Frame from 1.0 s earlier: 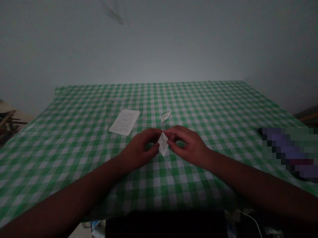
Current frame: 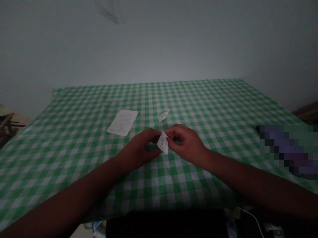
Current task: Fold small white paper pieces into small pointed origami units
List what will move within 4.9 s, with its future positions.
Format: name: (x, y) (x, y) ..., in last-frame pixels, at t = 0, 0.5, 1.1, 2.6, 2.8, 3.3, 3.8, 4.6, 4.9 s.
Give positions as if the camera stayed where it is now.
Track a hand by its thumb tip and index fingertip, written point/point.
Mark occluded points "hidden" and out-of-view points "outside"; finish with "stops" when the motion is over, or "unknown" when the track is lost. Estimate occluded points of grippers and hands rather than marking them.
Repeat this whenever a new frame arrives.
left hand: (161, 151)/(164, 140) (158, 147)/(162, 139) (154, 141)/(158, 135) (159, 147)/(164, 144) (162, 150)/(162, 134) (158, 143)/(158, 143) (158, 143)/(157, 144) (159, 145)/(159, 145) (160, 145)/(158, 146)
right hand: (169, 140)/(166, 138) (167, 139)/(166, 137) (168, 139)/(167, 135) (164, 152)/(163, 141) (164, 149)/(164, 142) (165, 146)/(163, 142) (166, 144)/(164, 144) (167, 145)/(165, 149) (165, 147)/(163, 145)

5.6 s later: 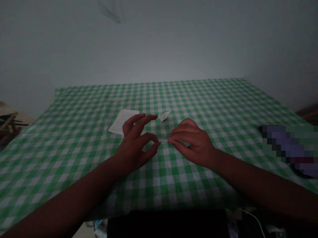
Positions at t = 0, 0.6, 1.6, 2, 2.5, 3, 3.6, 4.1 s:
left hand: (158, 143)/(156, 143) (160, 144)/(160, 143) (158, 142)/(158, 143) (157, 144)/(159, 144) (156, 151)/(161, 154) (153, 157)/(166, 153) stops
right hand: (172, 142)/(168, 144) (169, 144)/(165, 144) (173, 138)/(171, 137) (172, 143)/(170, 141) (170, 150)/(171, 150) (167, 143)/(166, 141) (170, 150)/(173, 147) (170, 142)/(172, 143)

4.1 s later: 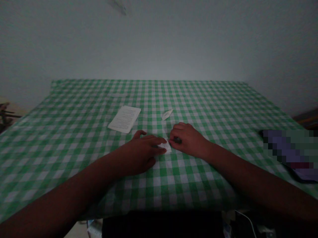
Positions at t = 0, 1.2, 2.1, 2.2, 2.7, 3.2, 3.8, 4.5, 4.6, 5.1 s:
left hand: (153, 157)/(168, 154) (152, 157)/(167, 154) (152, 160)/(166, 155) (153, 160)/(166, 157) (158, 147)/(165, 145) (156, 147)/(163, 146) (156, 147)/(164, 145) (157, 154)/(168, 153) stops
right hand: (171, 142)/(173, 143) (172, 151)/(174, 152) (171, 138)/(173, 140) (172, 135)/(173, 138) (174, 147)/(174, 150) (166, 140)/(167, 142) (172, 144)/(172, 148) (173, 148)/(172, 148) (172, 150)/(171, 149) (172, 143)/(173, 144)

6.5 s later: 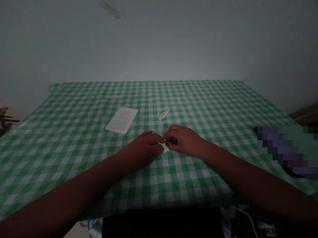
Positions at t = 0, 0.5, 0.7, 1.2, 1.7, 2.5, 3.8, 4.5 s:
left hand: (159, 153)/(163, 153) (157, 152)/(164, 153) (155, 151)/(167, 149) (163, 160)/(161, 156) (160, 154)/(164, 153) (162, 158)/(163, 152) (158, 152)/(161, 152) (157, 144)/(156, 143)
right hand: (168, 143)/(167, 143) (167, 136)/(167, 138) (168, 136)/(168, 138) (172, 140)/(173, 142) (170, 149)/(168, 148) (171, 145)/(168, 143) (166, 148)/(166, 150) (162, 143)/(166, 144)

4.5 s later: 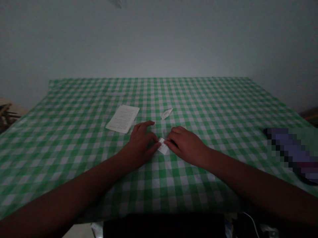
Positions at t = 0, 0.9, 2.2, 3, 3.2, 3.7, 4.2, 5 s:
left hand: (159, 144)/(157, 143) (159, 150)/(165, 150) (149, 150)/(160, 147) (144, 147)/(156, 146) (144, 146)/(156, 146) (144, 146)/(157, 145) (147, 150)/(160, 145) (147, 151)/(160, 145)
right hand: (164, 143)/(169, 144) (171, 150)/(160, 142) (174, 148)/(158, 141) (173, 149)/(159, 142) (174, 149)/(159, 143) (174, 150)/(159, 143) (173, 148)/(159, 142) (175, 143)/(163, 134)

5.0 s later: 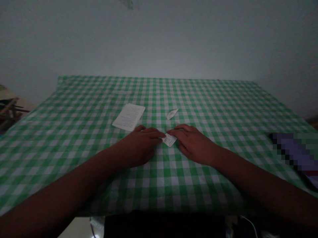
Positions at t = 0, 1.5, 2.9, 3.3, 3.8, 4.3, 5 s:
right hand: (180, 143)/(167, 133) (182, 144)/(168, 139) (183, 153)/(172, 152) (182, 151)/(169, 147) (182, 143)/(166, 137) (180, 138)/(168, 129) (181, 152)/(170, 149)

